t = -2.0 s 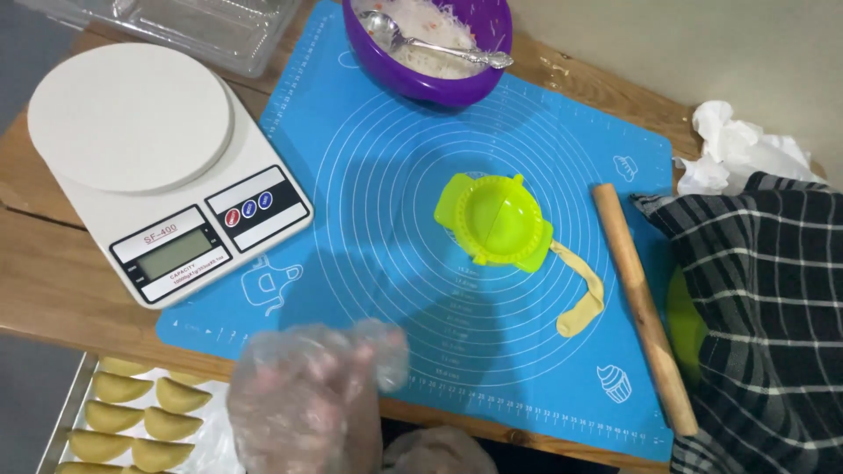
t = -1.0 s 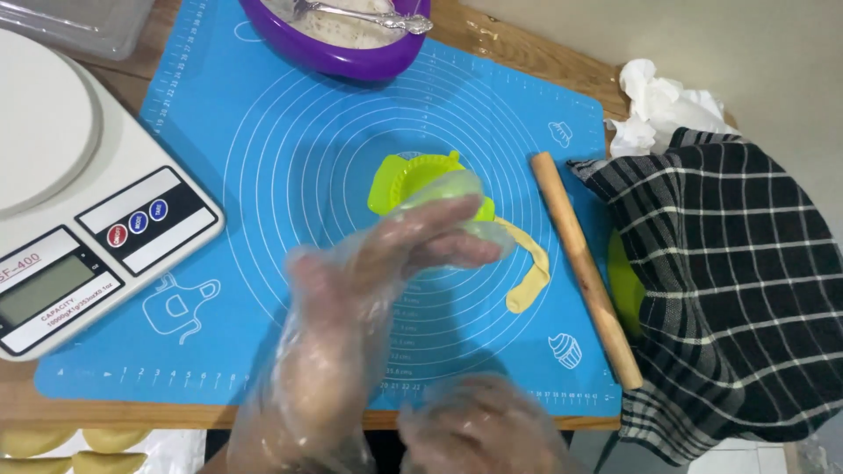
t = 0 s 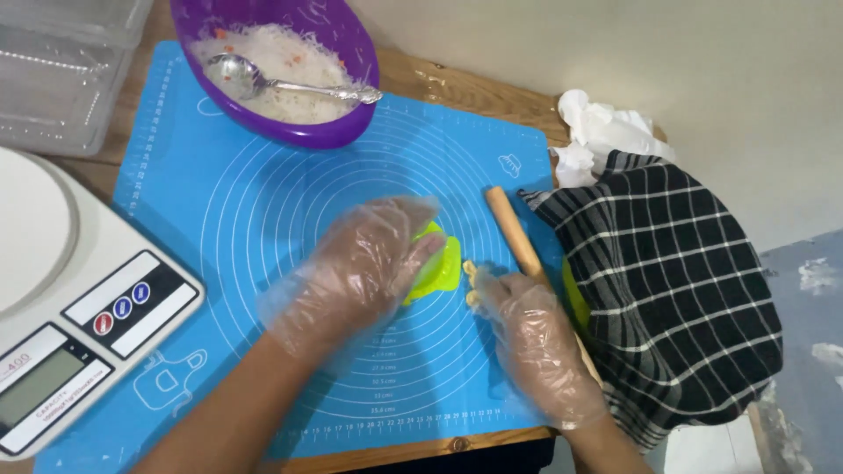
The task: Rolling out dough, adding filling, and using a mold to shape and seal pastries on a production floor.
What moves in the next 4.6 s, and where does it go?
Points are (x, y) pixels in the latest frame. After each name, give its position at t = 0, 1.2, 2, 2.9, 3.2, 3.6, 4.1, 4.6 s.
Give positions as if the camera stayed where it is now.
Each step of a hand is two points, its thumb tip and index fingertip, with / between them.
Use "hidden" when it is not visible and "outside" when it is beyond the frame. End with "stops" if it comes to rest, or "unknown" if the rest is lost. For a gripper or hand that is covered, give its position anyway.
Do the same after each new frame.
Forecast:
strip of scrap dough: (472, 284) (512, 282) (512, 282) (512, 282) (512, 282) (512, 282) (512, 282) hidden
black checkered cloth: (669, 290) (669, 290) (686, 279) (717, 303) (713, 282) (677, 283) (686, 229) (694, 231)
left hand: (438, 243)/(427, 214) (467, 265)/(472, 243) (584, 184)/(635, 161) (669, 156)/(689, 142) (659, 131)/(702, 128) (589, 147)/(604, 153) (607, 159)/(617, 158) (747, 133)/(725, 126)
right hand: (485, 307)/(469, 284) (517, 372)/(538, 348) (673, 417)/(704, 397) (783, 434)/(803, 423) (785, 417)/(800, 408) (755, 459)/(733, 444) (465, 352)/(475, 293) (553, 261)/(563, 233)

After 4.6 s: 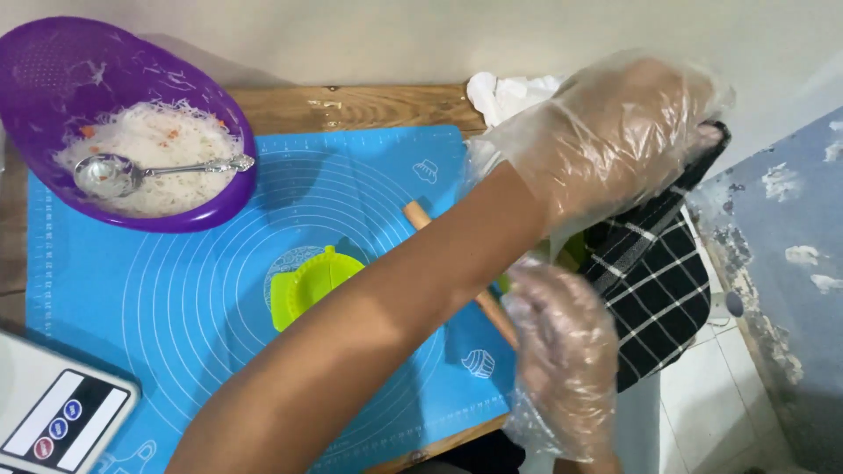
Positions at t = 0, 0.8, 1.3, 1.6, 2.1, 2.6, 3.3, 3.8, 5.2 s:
green plastic pastry mold: (323, 287) (323, 287) (323, 287) (323, 287) (330, 329) (326, 324) (344, 313) (355, 353) (102, 207)
black checkered cloth: (648, 276) (535, 331) stops
left hand: (709, 132)/(682, 124) (382, 165)/(378, 180) (323, 339)/(319, 275) (330, 376)/(329, 261) (298, 338)/(279, 287) (250, 284)/(238, 232) (298, 292)/(320, 269) (328, 326)/(363, 294) (13, 207)/outside
right hand: (503, 307)/(507, 276) (438, 382)/(430, 368) (421, 306)/(463, 238) (400, 352)/(409, 263) (343, 289)/(324, 234) (339, 327)/(327, 257) (488, 78)/(495, 83) (494, 124)/(527, 100) outside

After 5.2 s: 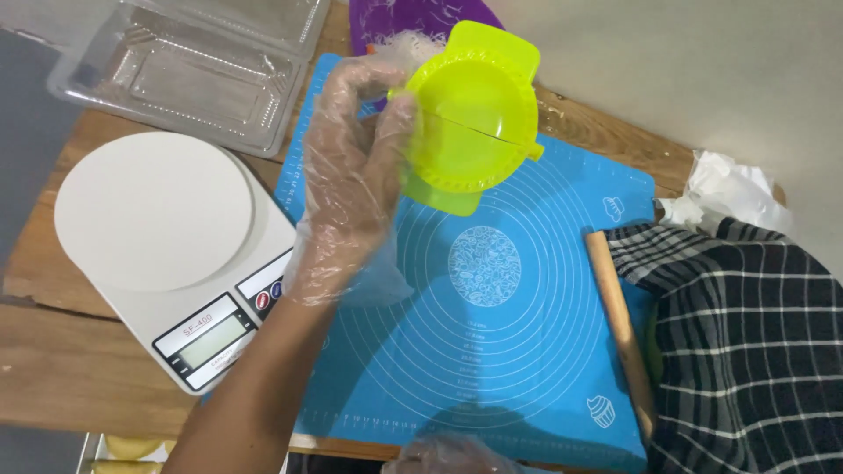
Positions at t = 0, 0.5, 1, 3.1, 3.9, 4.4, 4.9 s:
green plastic pastry mold: (468, 121) (445, 145) (465, 177) (495, 201) (488, 241) (473, 256) (450, 258)
small white tissue wad: hidden hidden hidden (501, 411) (549, 437) (532, 312) (575, 143)
left hand: (413, 100)/(405, 79) (415, 124)/(405, 94) (442, 150)/(439, 118) (468, 174)/(470, 147) (465, 203)/(475, 183) (452, 226)/(459, 196) (429, 232)/(442, 201)
right hand: (429, 404)/(412, 410) (436, 229)/(424, 215) (408, 451)/(394, 426) (525, 430)/(500, 408) (553, 462)/(538, 429) (558, 313)/(542, 299) (592, 139)/(589, 143)

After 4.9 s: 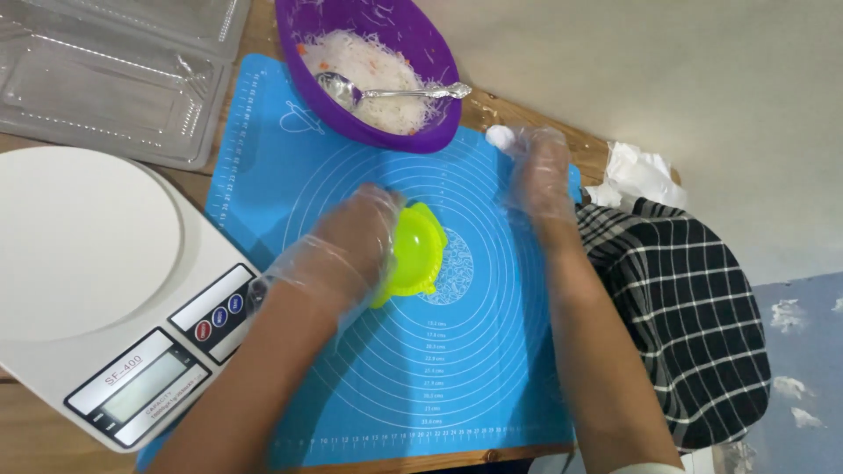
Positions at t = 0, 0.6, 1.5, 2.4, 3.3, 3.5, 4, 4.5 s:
green plastic pastry mold: (408, 253) (417, 251) (422, 257) (443, 257) (493, 240) (505, 221) (524, 166) (579, 170)
small white tissue wad: (502, 138) (491, 222) (545, 164) (570, 125) hidden hidden hidden hidden
left hand: (380, 229)/(389, 198) (382, 251)/(397, 200) (380, 249)/(410, 203) (424, 227)/(435, 199) (485, 225)/(480, 198) (498, 213)/(484, 181) (516, 171)/(504, 131) (560, 201)/(564, 160)
right hand: (517, 134)/(513, 138) (499, 231)/(492, 221) (559, 164)/(550, 169) (570, 150)/(573, 130) (618, 111)/(609, 100) (591, 187)/(576, 165) (549, 342)/(539, 320) (546, 380)/(541, 354)

